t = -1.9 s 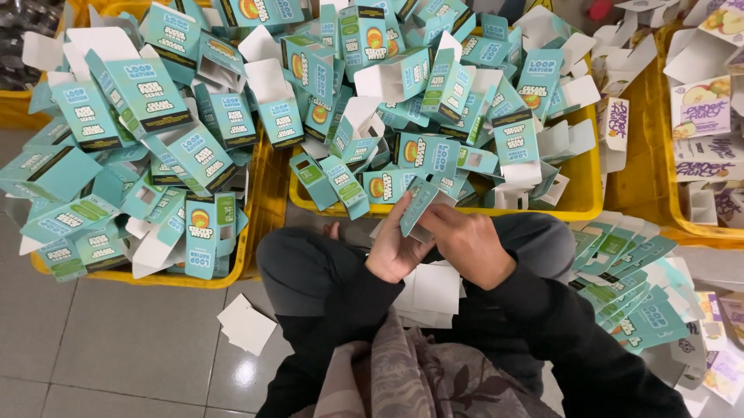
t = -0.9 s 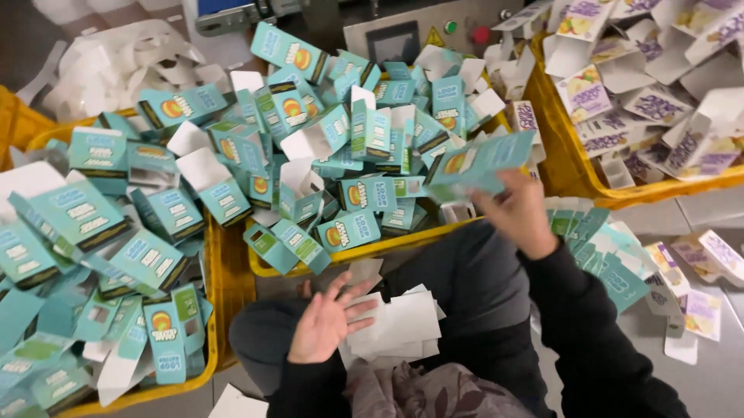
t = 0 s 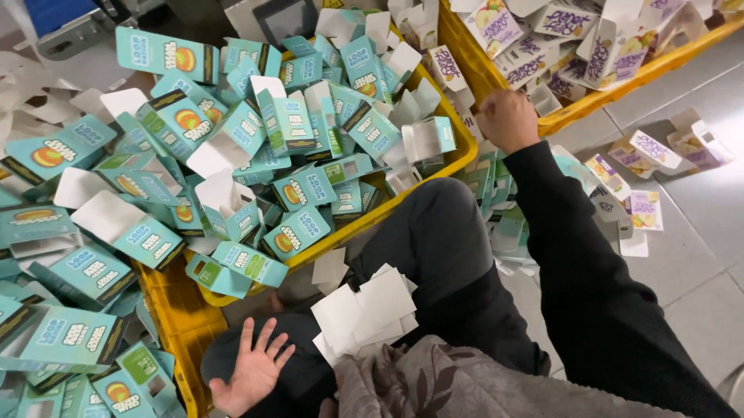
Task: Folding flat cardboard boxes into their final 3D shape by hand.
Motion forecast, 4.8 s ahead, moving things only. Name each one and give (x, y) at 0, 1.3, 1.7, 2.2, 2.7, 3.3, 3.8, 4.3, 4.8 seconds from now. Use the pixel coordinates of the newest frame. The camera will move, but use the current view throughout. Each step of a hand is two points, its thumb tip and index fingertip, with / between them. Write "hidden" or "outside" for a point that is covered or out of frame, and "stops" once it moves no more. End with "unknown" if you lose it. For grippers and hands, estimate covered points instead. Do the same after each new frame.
teal cream cracker box: hidden (361, 273) (340, 253) (343, 262) (319, 285) (314, 294) (325, 302) (340, 330) (343, 334)
left hand: (219, 380)/(252, 318) (341, 301)/(367, 266) (333, 257)/(334, 257) (315, 294)/(319, 250) (364, 304)/(301, 264) (312, 300)/(301, 270) (311, 304)/(274, 270) (313, 314)/(312, 300) (313, 317)/(314, 304)
right hand: (490, 116)/(486, 116) (385, 255)/(396, 256) (376, 251)/(361, 226) (363, 265)/(339, 242) (342, 307)/(328, 246) (343, 317)/(326, 257) (349, 299)/(334, 241) (348, 288)/(351, 288) (353, 285)/(348, 256)

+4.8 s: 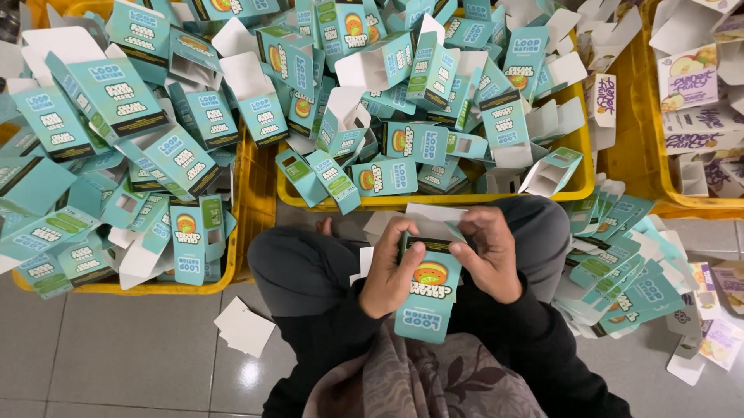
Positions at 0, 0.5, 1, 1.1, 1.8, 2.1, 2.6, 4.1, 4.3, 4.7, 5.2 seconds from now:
teal cream cracker box: (429, 274) (435, 252) (438, 249) (438, 250) (439, 255) (435, 256) (318, 208) (328, 229) (326, 230) (327, 228) (418, 212)
left hand: (419, 244)/(420, 235) (468, 281)/(400, 203) (459, 279)/(406, 203) (459, 280)/(406, 202) (458, 283)/(405, 202) (454, 281)/(407, 201) (292, 197)/(327, 190) (327, 210)/(369, 218) (322, 213)/(363, 218) (319, 208)/(352, 204) (394, 200)/(418, 201)
right hand: (454, 240)/(465, 213) (459, 220)/(456, 208) (460, 213)/(455, 204) (458, 214)/(452, 205) (435, 235)/(437, 210) (425, 235)/(421, 216) (442, 235)/(443, 212) (554, 237)/(544, 235) (546, 234)/(550, 221) (547, 237)/(553, 221) (556, 236)/(567, 207)

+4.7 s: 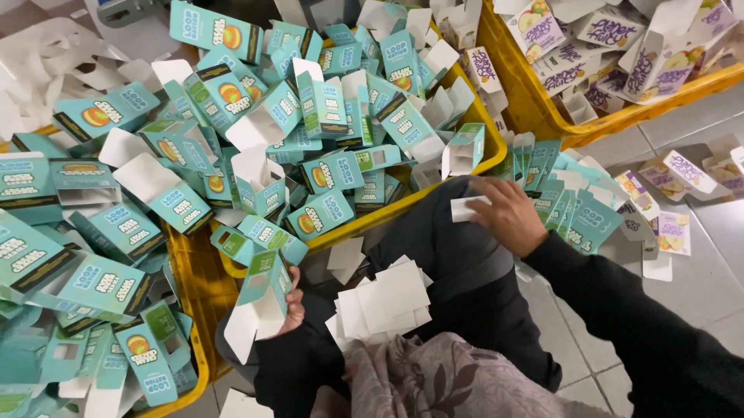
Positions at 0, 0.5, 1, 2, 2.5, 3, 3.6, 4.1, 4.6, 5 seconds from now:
teal cream cracker box: (262, 297) (350, 240) (360, 234) (341, 248) (332, 255) (376, 215) (400, 175) (404, 182) stops
white cardboard insert: (470, 209) (462, 206) (358, 252) hidden hidden hidden hidden hidden hidden hidden
left hand: (246, 282)/(278, 263) (320, 241)/(343, 231) (325, 239)/(353, 239) (300, 238)/(327, 241) (299, 245)/(323, 251) (313, 277)/(330, 252) (236, 315)/(268, 281) (237, 314)/(267, 279) (245, 312)/(273, 276) (252, 306)/(279, 273)
right hand: (467, 218)/(466, 202) (469, 219)/(464, 191) (361, 256)/(347, 258) (337, 260)/(339, 268) (335, 286)/(315, 281) (379, 251)/(389, 245) (391, 186)/(399, 177) (394, 202)/(394, 178) (559, 157)/(563, 156) (509, 175)/(522, 185)

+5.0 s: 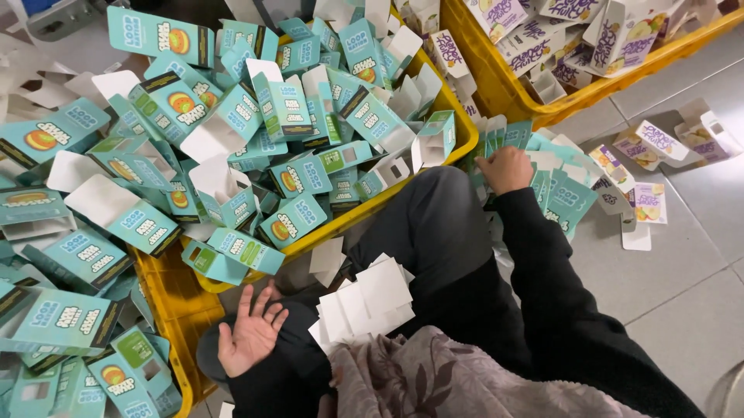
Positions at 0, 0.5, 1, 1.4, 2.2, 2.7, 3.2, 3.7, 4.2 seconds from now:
teal cream cracker box: (511, 139) (509, 138) (342, 260) (335, 265) (342, 284) (352, 305) (348, 311) (342, 285) (341, 287)
left hand: (225, 324)/(251, 286) (228, 331)/(252, 288) (334, 302)/(340, 259) (326, 264)/(309, 230) (325, 273)/(296, 237) (334, 289)/(324, 270) (329, 297)/(305, 274) (371, 304)/(283, 256) (370, 306)/(281, 259)
right hand: (481, 160)/(495, 169) (533, 143)/(544, 150) (379, 242)/(389, 255) (367, 243)/(366, 264) (356, 256)/(331, 214) (351, 265)/(355, 265) (342, 279)/(334, 242) (349, 255)/(343, 244) (344, 249)/(328, 245)

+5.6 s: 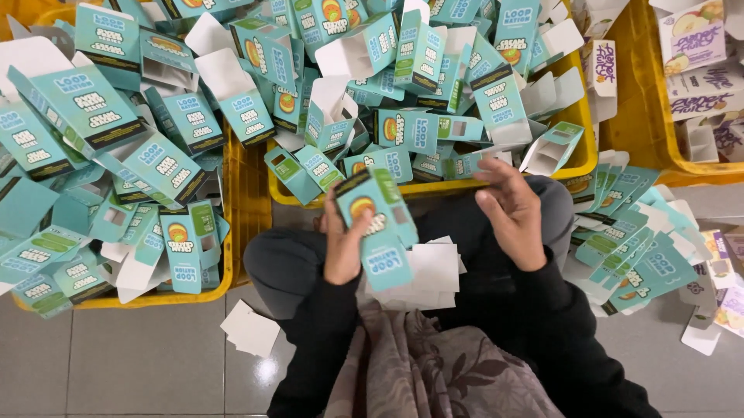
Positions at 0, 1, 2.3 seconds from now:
teal cream cracker box: (377, 225) (349, 257) (394, 229)
left hand: (376, 210)/(343, 178) (330, 234)/(353, 222) (369, 211)/(390, 206)
right hand: (479, 191)/(483, 159) (543, 198)/(542, 184) (547, 226)/(548, 209)

